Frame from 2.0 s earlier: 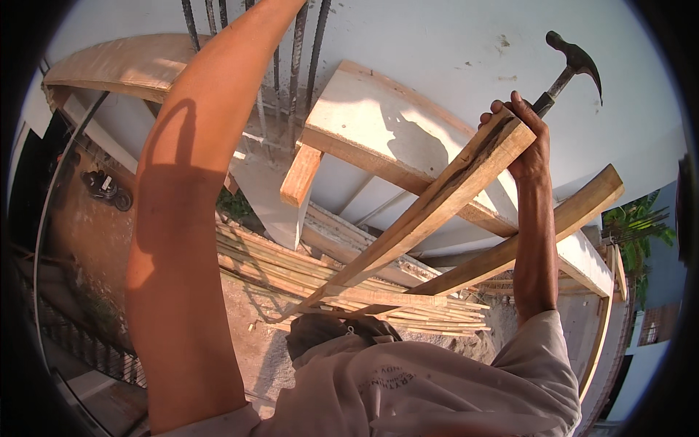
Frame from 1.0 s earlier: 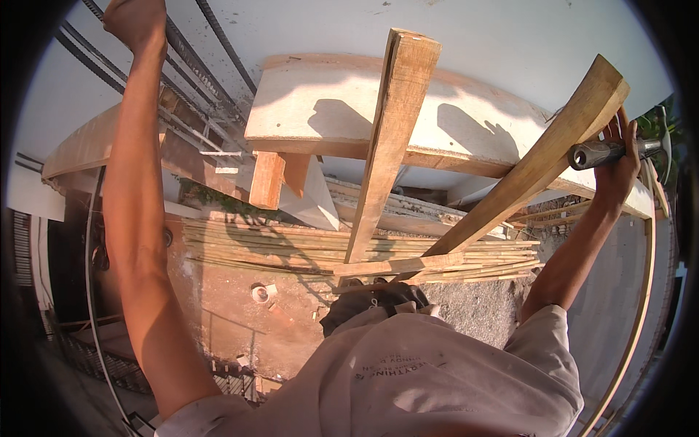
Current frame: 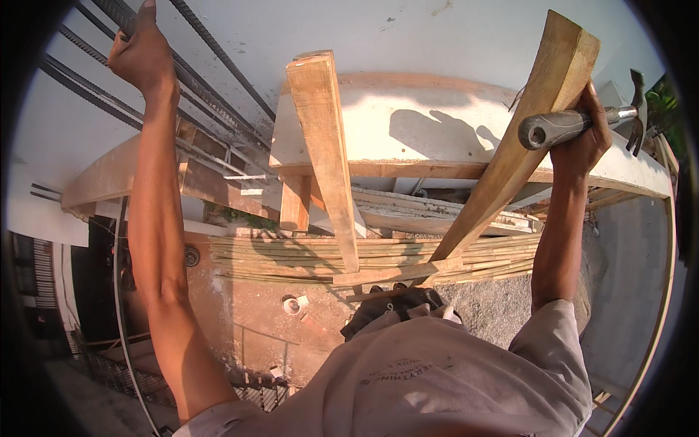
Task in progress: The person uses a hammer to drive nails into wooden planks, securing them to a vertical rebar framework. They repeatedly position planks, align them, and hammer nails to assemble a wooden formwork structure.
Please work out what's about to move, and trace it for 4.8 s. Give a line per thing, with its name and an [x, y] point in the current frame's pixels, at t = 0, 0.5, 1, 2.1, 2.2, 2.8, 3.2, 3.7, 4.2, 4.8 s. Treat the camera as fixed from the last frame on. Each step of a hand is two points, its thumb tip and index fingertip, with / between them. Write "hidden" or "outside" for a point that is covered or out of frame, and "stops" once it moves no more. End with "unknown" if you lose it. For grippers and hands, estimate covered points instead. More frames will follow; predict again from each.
claw hammer: [598, 118] [432, 8] [352, 60] [352, 42] [355, 62] [354, 43] [357, 53] [339, 37] [336, 40] [360, 32]
left hand: [139, 13]/[146, 36] outside/[164, 17] [132, 38]/[149, 53] [283, 120]/[281, 132] [277, 119]/[274, 132] outside/[142, 7] outside outside/[147, 4] [132, 3]/[141, 14] [136, 2]/[146, 18]
right hand: [598, 93]/[579, 67] [429, 39]/[444, 64] [369, 74]/[396, 87] [382, 70]/[390, 66] [382, 71]/[391, 66] [383, 67]/[395, 64] [386, 73]/[386, 68] [353, 57]/[340, 79] [355, 61]/[322, 82] [372, 62]/[348, 85]

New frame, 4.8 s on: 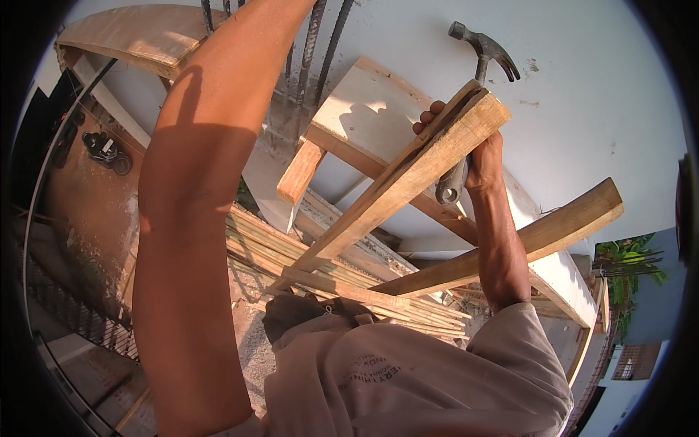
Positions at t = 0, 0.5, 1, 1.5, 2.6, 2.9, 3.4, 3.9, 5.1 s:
claw hammer: [479, 79] [450, 95] [466, 84] [448, 89] [456, 99] [453, 103] [472, 83] [457, 102] [467, 107]
right hand: [469, 107]/[433, 107] [455, 127]/[459, 111] [461, 117]/[461, 105] [451, 112]/[453, 108] [460, 129]/[458, 111] [463, 133]/[462, 110] [469, 123]/[468, 106] [463, 139]/[457, 115] [456, 127]/[458, 115]

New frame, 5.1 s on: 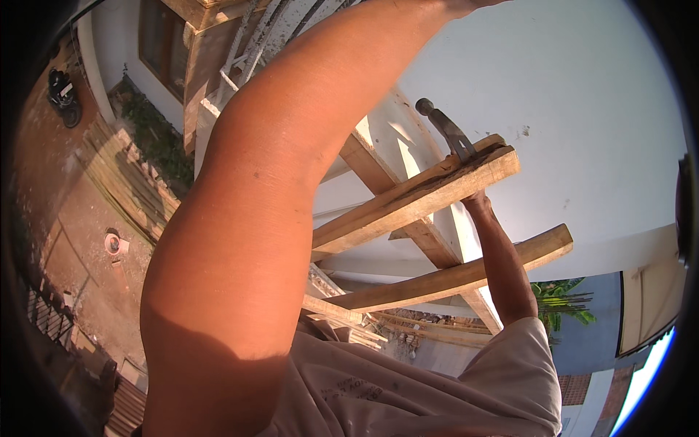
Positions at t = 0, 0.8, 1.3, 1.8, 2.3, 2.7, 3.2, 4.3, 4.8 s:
claw hammer: [457, 147] [447, 149] [450, 131] [472, 122] [450, 134] [442, 137] [455, 136] stops
right hand: [443, 162]/[446, 152] [441, 177]/[447, 159] [457, 150]/[447, 159] [476, 130]/[471, 149] [445, 147]/[453, 166] [441, 151]/[448, 160] [442, 144]/[446, 162] [448, 146]/[452, 160] [455, 146]/[459, 167]

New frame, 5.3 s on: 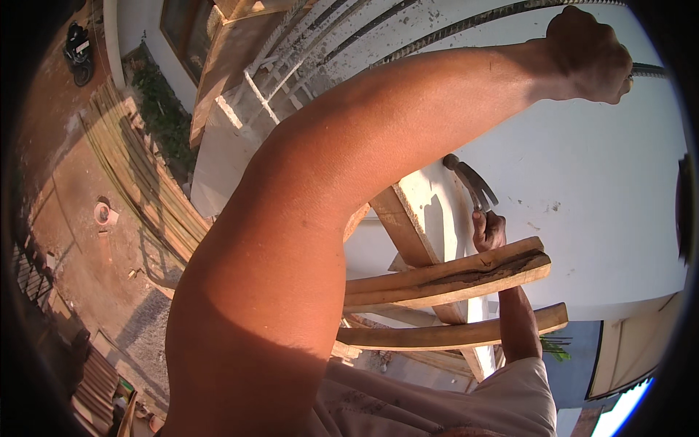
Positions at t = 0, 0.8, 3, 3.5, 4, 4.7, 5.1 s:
claw hammer: [477, 204] [497, 210] [477, 202] [502, 202] [476, 199] [480, 192] [517, 208]
left hand: [629, 76]/[612, 68] [623, 72]/[605, 64] [621, 66]/[597, 50] unknown
right hand: [478, 209]/[480, 223] [493, 217]/[486, 232] [482, 208]/[482, 226] [499, 212]/[489, 225] [480, 203]/[478, 219] [482, 204]/[476, 222] [491, 204]/[478, 221]

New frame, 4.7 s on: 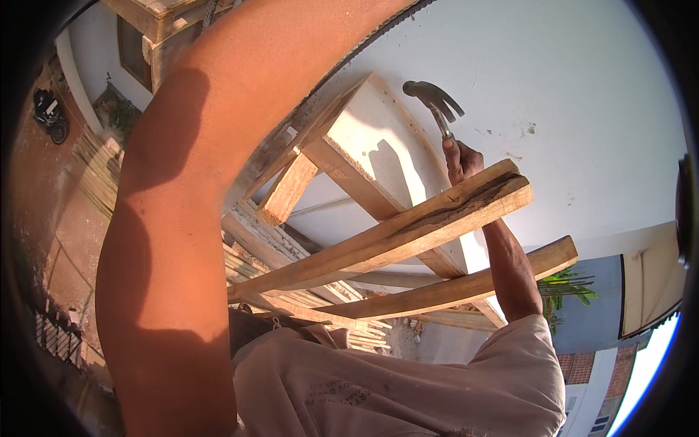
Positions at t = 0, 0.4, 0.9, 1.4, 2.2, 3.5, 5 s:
claw hammer: [446, 131] [488, 139] [447, 127] [437, 139] [467, 142] [376, 314] [325, 307]
steel nail: hidden hidden hidden hidden hidden [245, 136] [269, 166]
right hand: [448, 142]/[451, 164] [457, 139]/[450, 161] [450, 138]/[454, 165] [440, 142]/[447, 166] [457, 140]/[454, 164] [359, 311]/[354, 317] [314, 313]/[317, 310]

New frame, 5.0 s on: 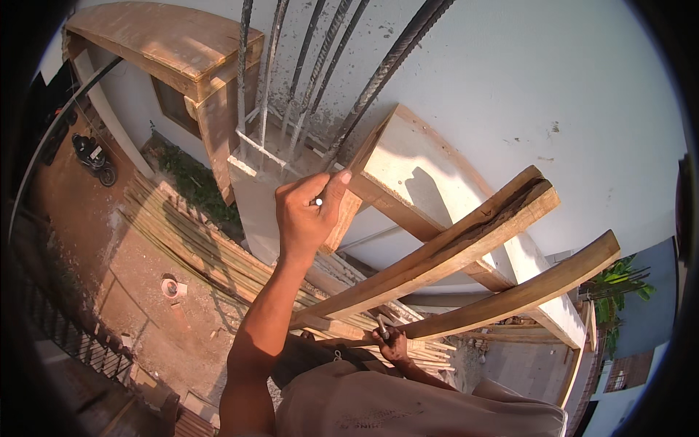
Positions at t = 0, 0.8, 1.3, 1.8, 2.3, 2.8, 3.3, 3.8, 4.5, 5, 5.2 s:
claw hammer: [383, 329] [365, 333] [370, 327] [392, 346] [373, 328] [392, 320] [411, 320] [427, 331] [472, 288] [450, 238] [424, 242]
steel nail: [317, 202] [406, 124] [377, 173] [326, 320] [343, 330] [363, 340] [368, 304] [329, 198] [348, 180] stops
left hand: [348, 175]/[335, 191] [397, 124]/[409, 121] [383, 97]/[385, 113] [311, 291]/[326, 300] [324, 296]/[338, 313] [366, 344]/[360, 332] [363, 309]/[363, 301] [351, 182]/[350, 177] [359, 182]/[361, 175] [364, 183]/[362, 174] [361, 182]/[357, 175]
right hand: [372, 335]/[375, 332] [364, 338]/[366, 335] [367, 335]/[370, 333] [372, 344]/[370, 341] [349, 340]/[351, 338] [373, 338]/[376, 339] [391, 333]/[393, 334] [408, 342]/[414, 348] [470, 313]/[456, 298] [454, 280]/[451, 253] [436, 263]/[440, 246]

